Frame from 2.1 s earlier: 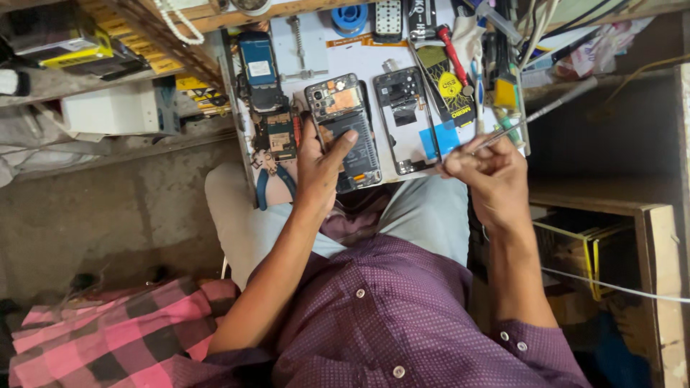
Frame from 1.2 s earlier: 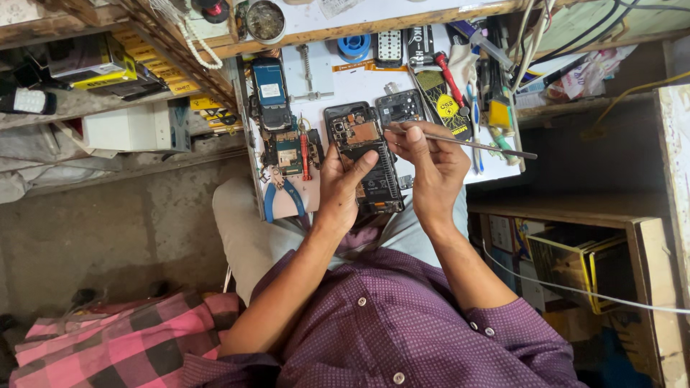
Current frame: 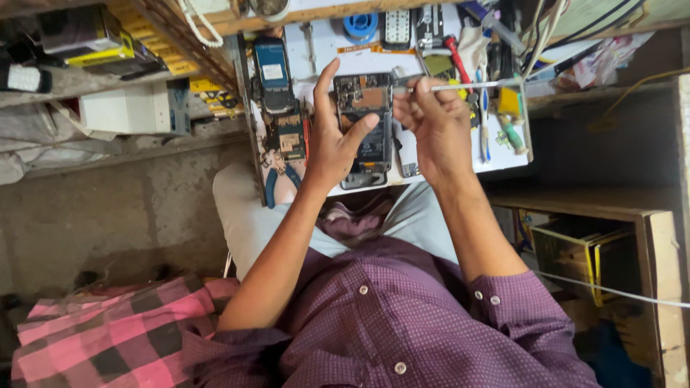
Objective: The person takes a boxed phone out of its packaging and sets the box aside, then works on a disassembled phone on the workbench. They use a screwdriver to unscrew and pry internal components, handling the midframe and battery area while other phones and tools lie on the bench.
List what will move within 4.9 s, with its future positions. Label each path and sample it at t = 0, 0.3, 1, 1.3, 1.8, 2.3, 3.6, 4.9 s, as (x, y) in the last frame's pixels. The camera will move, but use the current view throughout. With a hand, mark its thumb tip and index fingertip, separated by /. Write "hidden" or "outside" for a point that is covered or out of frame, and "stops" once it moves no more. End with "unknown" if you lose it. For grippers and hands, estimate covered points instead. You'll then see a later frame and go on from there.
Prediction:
opened smartphone with exposed battery: (363, 123) (364, 95) (365, 98) (367, 99) (367, 98) (367, 100) (368, 103) (371, 95)
thin metal pry tool: (458, 86) (461, 64) (451, 64) (452, 64) (448, 63) (443, 59) (442, 63) (456, 52)
left hand: (376, 116)/(334, 62) (378, 94)/(341, 32) (372, 102)/(379, 51) (373, 103)/(381, 51) (373, 102)/(376, 50) (368, 98)/(368, 54) (368, 94)/(373, 56) (383, 88)/(349, 28)
right hand: (425, 83)/(413, 84) (431, 61)/(419, 61) (423, 62)/(411, 64) (422, 62)/(411, 64) (422, 62)/(409, 64) (419, 58)/(405, 61) (421, 60)/(406, 62) (439, 38)/(423, 41)

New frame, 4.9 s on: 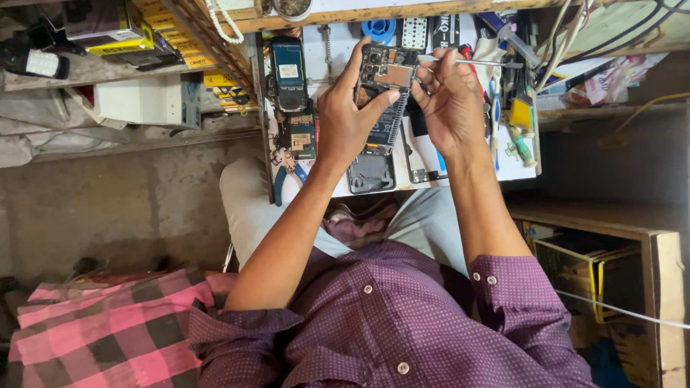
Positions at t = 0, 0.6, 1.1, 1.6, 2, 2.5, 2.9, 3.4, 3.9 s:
opened smartphone with exposed battery: (383, 99) (385, 134) (383, 145) (380, 151) (380, 152) (379, 153) (378, 154) (375, 154) (368, 152)
thin metal pry tool: (470, 61) (471, 99) (463, 107) (460, 113) (460, 113) (458, 113) (457, 115) (456, 114) (482, 115)
left hand: (395, 94)/(366, 32) (393, 123)/(364, 63) (392, 136)/(366, 80) (388, 140)/(364, 87) (388, 142)/(367, 89) (386, 143)/(368, 90) (387, 142)/(369, 100) (384, 143)/(368, 96) (379, 143)/(367, 106)
right hand: (455, 47)/(438, 49) (453, 87)/(437, 86) (448, 99)/(434, 99) (443, 104)/(428, 105) (443, 105)/(429, 107) (442, 106)/(429, 108) (440, 107)/(428, 110) (441, 107)/(427, 109) (452, 105)/(438, 103)

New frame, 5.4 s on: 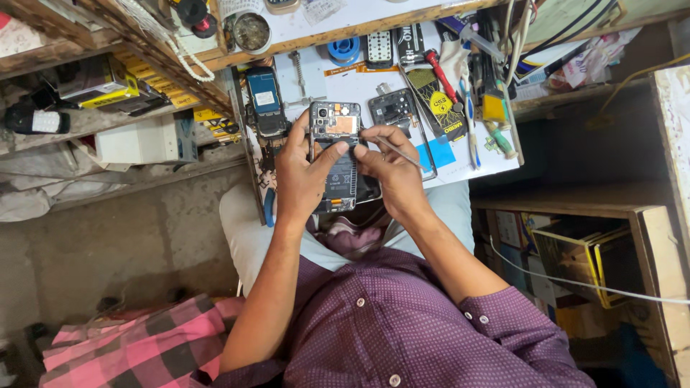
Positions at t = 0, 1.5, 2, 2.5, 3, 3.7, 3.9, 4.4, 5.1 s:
opened smartphone with exposed battery: (334, 156) (341, 150) (348, 153) (350, 158) (345, 153) (344, 155) (344, 155) (347, 156) (352, 155)
thin metal pry tool: (400, 153) (442, 129) (376, 107) (364, 116) (455, 115) (428, 133) (427, 134) (425, 116) (430, 115)
left hand: (344, 144)/(320, 107) (337, 146)/(327, 119) (348, 152)/(334, 122) (351, 153)/(338, 123) (340, 150)/(328, 126) (341, 152)/(314, 114) (343, 152)/(311, 114) (346, 149)/(315, 111) (365, 146)/(331, 102)
right hand: (361, 149)/(366, 134) (414, 114)/(395, 113) (371, 120)/(372, 100) (365, 123)/(362, 104) (451, 96)/(413, 105) (396, 122)/(387, 116) (395, 122)/(387, 117) (407, 108)/(391, 115) (409, 106)/(395, 112)

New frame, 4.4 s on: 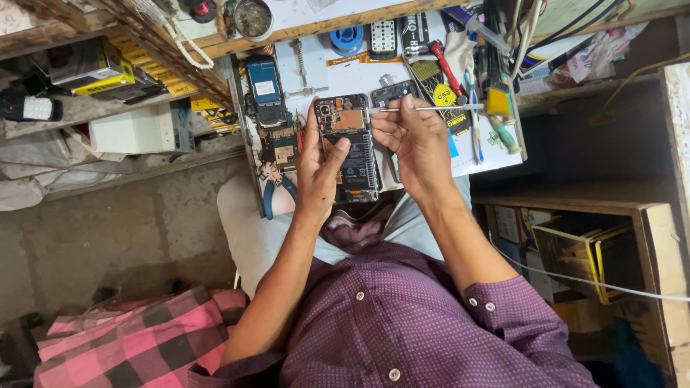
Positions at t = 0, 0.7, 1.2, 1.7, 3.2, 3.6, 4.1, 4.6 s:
thin metal pry tool: (428, 109) (433, 108) (428, 111) (436, 111) (426, 86) (403, 76) (408, 71) (412, 70)
left hand: (347, 141)/(315, 102) (366, 138)/(332, 93) (369, 123)/(332, 98) (370, 125)/(333, 100) (377, 126)/(340, 92) (374, 125)/(339, 88) (360, 134)/(346, 85) (365, 134)/(341, 82)
right hand: (409, 101)/(393, 107) (412, 99)/(397, 105) (410, 101)/(395, 107) (427, 101)/(411, 105) (420, 92)/(408, 96) (374, 114)/(377, 101) (376, 106)/(379, 96) (379, 105)/(383, 99)

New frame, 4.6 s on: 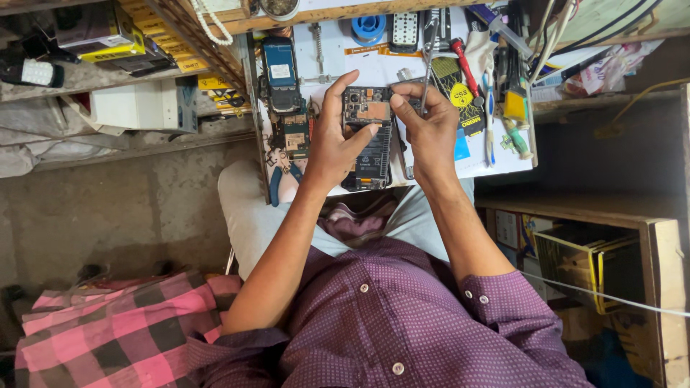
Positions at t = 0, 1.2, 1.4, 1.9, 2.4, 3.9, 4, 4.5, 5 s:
opened smartphone with exposed battery: (367, 138) (378, 147) (383, 145) (376, 141) (377, 141) (366, 129) (366, 129) (362, 130) (361, 133)
thin metal pry tool: (428, 67) (436, 69) (440, 59) (439, 60) (438, 59) (433, 57) (434, 56) (429, 62) (423, 64)
left hand: (375, 128)/(355, 72) (384, 136)/(360, 87) (388, 129)/(369, 90) (384, 129)/(352, 77) (384, 129)/(353, 79) (375, 118)/(351, 64) (373, 119)/(350, 65) (371, 120)/(349, 69) (374, 123)/(355, 76)
right hand: (392, 99)/(396, 93) (403, 101)/(406, 99) (405, 93)/(407, 91) (405, 93)/(407, 91) (406, 92)/(408, 90) (398, 85)/(402, 85) stops

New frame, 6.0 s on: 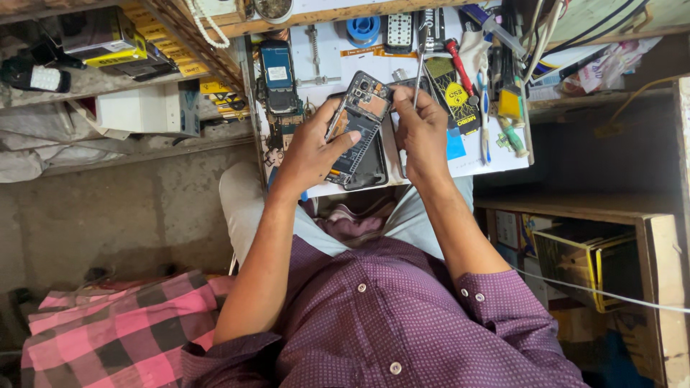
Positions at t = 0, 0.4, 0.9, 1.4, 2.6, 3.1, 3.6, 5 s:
opened smartphone with exposed battery: (355, 128) (352, 135) (353, 142) (355, 144) (396, 155) (392, 152) stops
thin metal pry tool: (419, 71) (459, 93) (460, 89) (457, 110) (433, 123) (426, 123) (421, 124) (431, 120)
left hand: (359, 135)/(352, 102) (353, 141)/(349, 104) (353, 149)/(350, 107) (356, 145)/(346, 107) (346, 143)/(345, 134) (344, 142)/(342, 133) (342, 145)/(338, 138) (346, 146)/(347, 131)
right hand: (403, 93)/(393, 93) (476, 81)/(437, 91) (423, 91)/(422, 84) (420, 101)/(416, 97) (413, 149)/(407, 142) (407, 145)/(403, 138) (402, 142)/(397, 131) (409, 137)/(404, 130)

